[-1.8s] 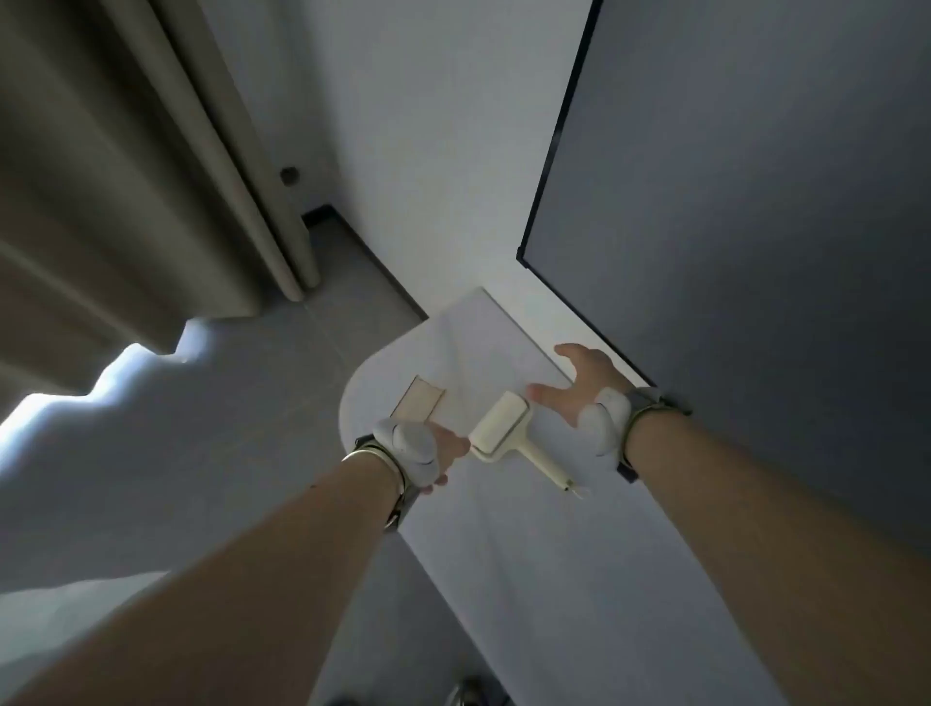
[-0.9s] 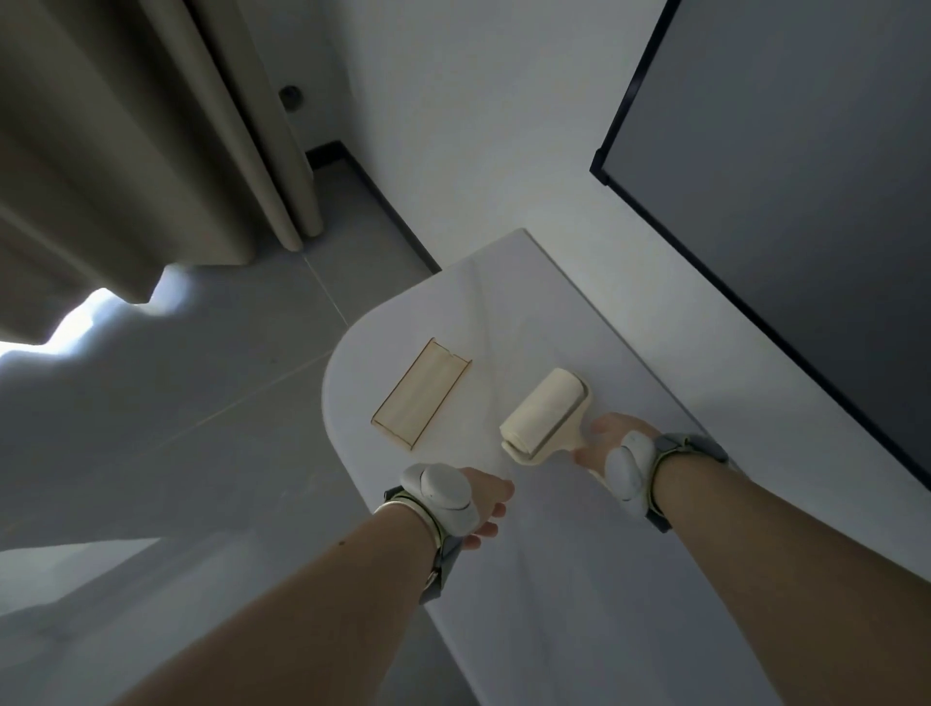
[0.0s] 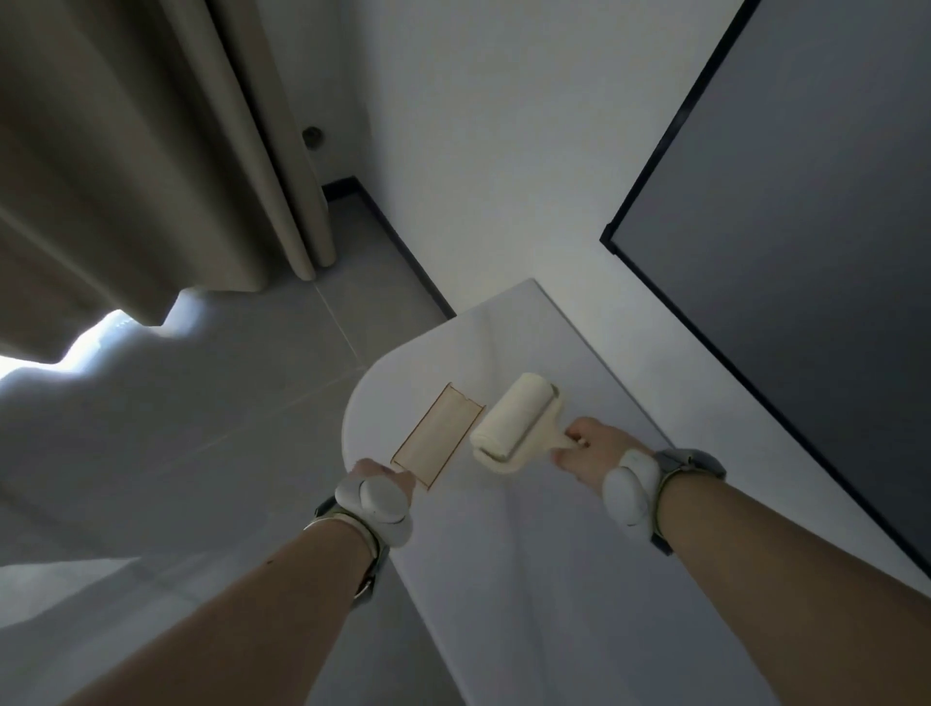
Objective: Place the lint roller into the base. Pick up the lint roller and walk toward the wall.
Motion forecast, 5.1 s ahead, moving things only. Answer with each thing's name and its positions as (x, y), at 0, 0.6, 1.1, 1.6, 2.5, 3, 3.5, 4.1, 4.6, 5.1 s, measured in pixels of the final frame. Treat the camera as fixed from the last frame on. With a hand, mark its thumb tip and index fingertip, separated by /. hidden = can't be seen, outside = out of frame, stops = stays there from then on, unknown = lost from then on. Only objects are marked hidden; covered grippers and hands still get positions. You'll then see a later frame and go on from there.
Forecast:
cream lint roller: (527, 426) (447, 435) (454, 437) (451, 433) hidden hidden hidden hidden hidden hidden
left hand: (401, 479)/(410, 502) (385, 420)/(371, 409) (402, 442)/(390, 438) (409, 425)/(418, 452) unknown
right hand: (546, 445)/(560, 446) (476, 443)/(487, 444) (480, 447)/(489, 460) (481, 442)/(488, 433) unknown

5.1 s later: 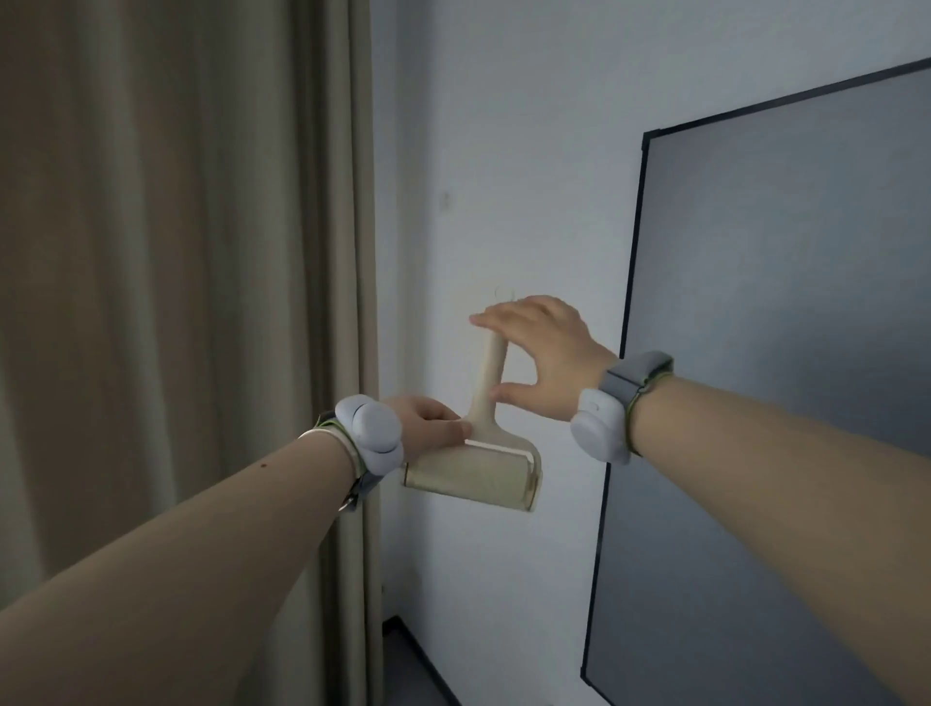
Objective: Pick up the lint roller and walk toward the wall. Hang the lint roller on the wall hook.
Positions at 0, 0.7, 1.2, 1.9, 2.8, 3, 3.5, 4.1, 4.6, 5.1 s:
cream lint roller: (477, 448) (406, 404) (441, 336) (431, 310) (438, 250) (436, 246) (438, 247) (438, 247) (439, 250) (446, 253)
clear amber roller base: (468, 477) (404, 432) (440, 356) (428, 324) (434, 261) (432, 257) (431, 258) (432, 258) (435, 261) (443, 264)
left hand: (473, 425)/(467, 436) (398, 386)/(398, 394) (421, 347)/(428, 331) (415, 312)/(418, 301) (418, 249)/(424, 246) (416, 244)/(422, 242) (417, 243)/(420, 243) (415, 244)/(423, 241) (419, 246)/(425, 246) (428, 252)/(435, 247)
right hand: (487, 388)/(467, 315) (408, 325)/(409, 313) (443, 279)/(443, 271) (432, 269)/(440, 253) (434, 216)/(439, 204) (433, 213)/(438, 199) (438, 208)/(444, 189) (430, 209)/(441, 189) (424, 184)/(438, 203) (434, 187)/(447, 205)

